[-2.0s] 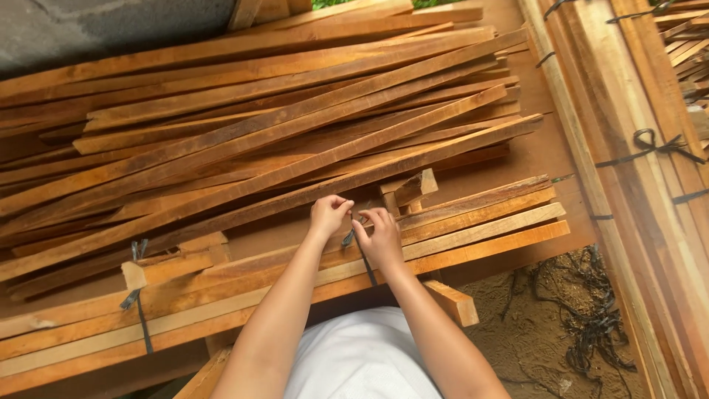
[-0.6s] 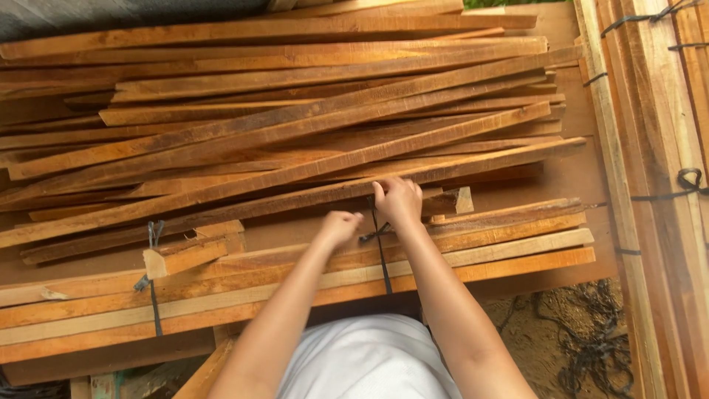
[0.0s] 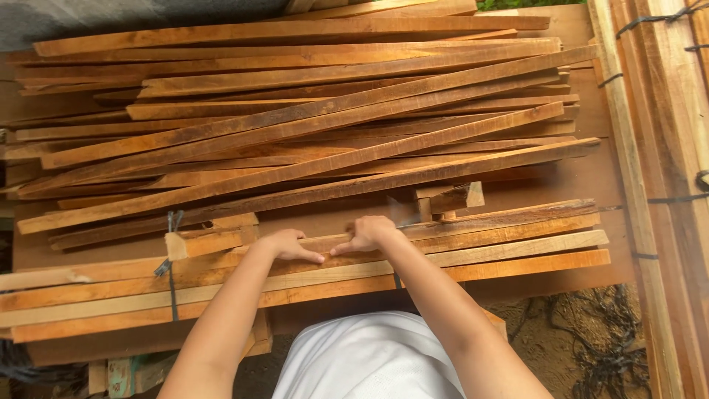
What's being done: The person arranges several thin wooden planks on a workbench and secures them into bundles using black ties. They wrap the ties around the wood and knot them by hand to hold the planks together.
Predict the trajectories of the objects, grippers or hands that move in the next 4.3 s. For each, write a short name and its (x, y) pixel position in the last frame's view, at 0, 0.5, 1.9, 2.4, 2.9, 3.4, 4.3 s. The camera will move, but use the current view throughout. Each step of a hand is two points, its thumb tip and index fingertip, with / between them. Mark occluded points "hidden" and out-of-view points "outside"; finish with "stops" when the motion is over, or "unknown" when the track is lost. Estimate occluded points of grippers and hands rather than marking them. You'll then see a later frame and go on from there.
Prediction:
tied bundle of thin wooden planks: (290, 275) (300, 273) (301, 273) (295, 278) (301, 282) (322, 282) (336, 290)
left hand: (322, 262)/(307, 247) (330, 261)/(310, 238) (304, 269)/(317, 274) (304, 308)/(298, 300) (319, 304)/(314, 289) (321, 307)/(317, 299) (319, 319)/(313, 326)
right hand: (332, 255)/(350, 236) (341, 264)/(361, 233) (336, 279)/(345, 241) (334, 285)/(343, 245) (354, 296)/(353, 254) (372, 297)/(376, 258) (380, 308)/(379, 270)

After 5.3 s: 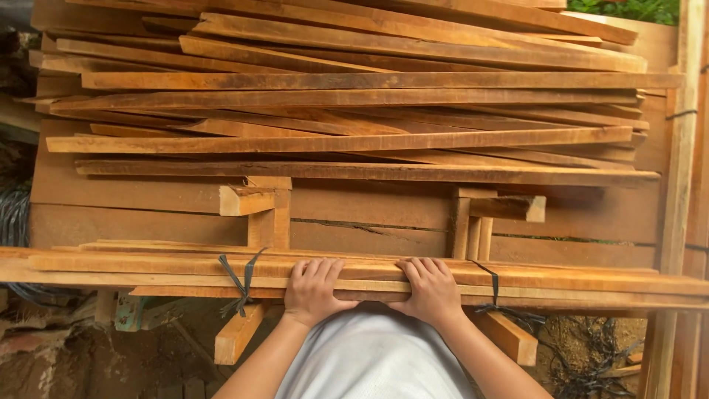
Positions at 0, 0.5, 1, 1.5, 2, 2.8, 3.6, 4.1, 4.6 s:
tied bundle of thin wooden planks: (354, 279) (350, 281) (334, 287) (326, 293) (318, 293) (358, 289) (364, 293) (358, 289) (361, 281)
left hand: (363, 298)/(341, 262) (358, 300)/(332, 262) (294, 294)/(299, 302) (214, 298)/(252, 280) (215, 295)/(247, 272) (331, 282)/(356, 269) (391, 282)/(415, 283) (393, 283)/(408, 285) (387, 285)/(402, 292)
right hand: (388, 301)/(399, 264) (381, 300)/(396, 262) (320, 292)/(332, 253) (237, 282)/(259, 260) (209, 290)/(240, 265) (347, 283)/(354, 273) (427, 315)/(420, 268) (437, 311)/(437, 284) (401, 261)/(402, 253)

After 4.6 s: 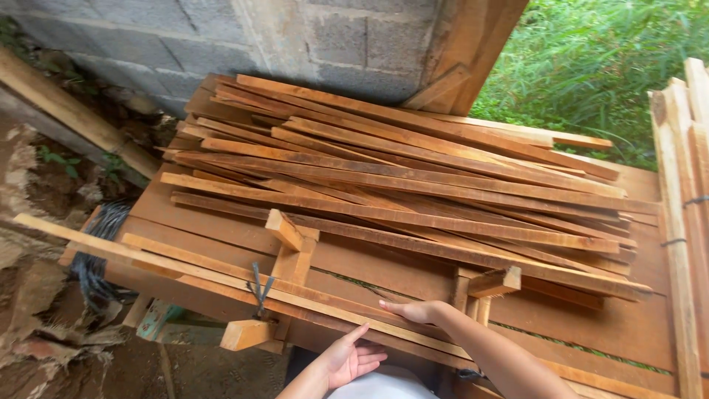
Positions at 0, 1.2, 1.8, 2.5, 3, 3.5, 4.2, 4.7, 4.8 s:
tied bundle of thin wooden planks: (346, 318) (330, 316) (342, 300) (343, 283) (344, 281) (349, 279) (359, 284) (353, 285) (353, 285)
left hand: (365, 324)/(380, 345) (320, 316)/(330, 329) (327, 302)/(334, 308) (341, 304)/(321, 261) (333, 309)/(322, 260) (396, 283)/(387, 254) (414, 288)/(407, 275) (360, 305)/(363, 308) (335, 301)/(341, 317)
right hand: (383, 304)/(390, 311) (356, 292)/(373, 308) (352, 280)/(383, 289) (371, 300)/(397, 279) (375, 302)/(403, 278) (412, 329)/(414, 331) (446, 307)/(427, 318) (387, 308)/(390, 334) (366, 287)/(371, 294)

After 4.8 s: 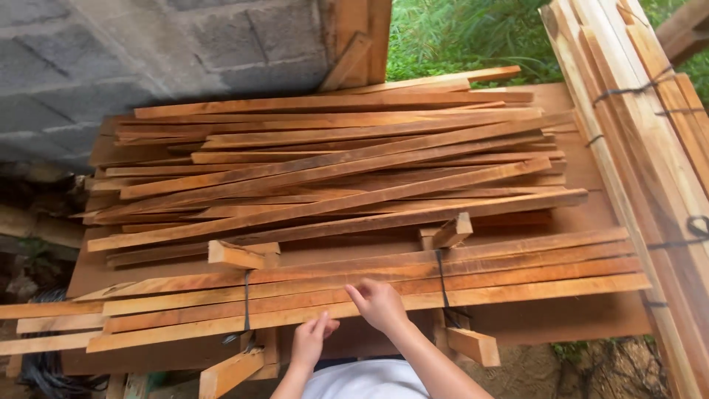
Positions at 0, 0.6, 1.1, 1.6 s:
left hand: (324, 314)/(336, 327) (283, 318)/(309, 318) (283, 326)/(293, 318) (316, 358)/(329, 344)
right hand: (349, 289)/(357, 294) (303, 281)/(340, 276) (276, 284)/(317, 277) (287, 287)/(307, 267)

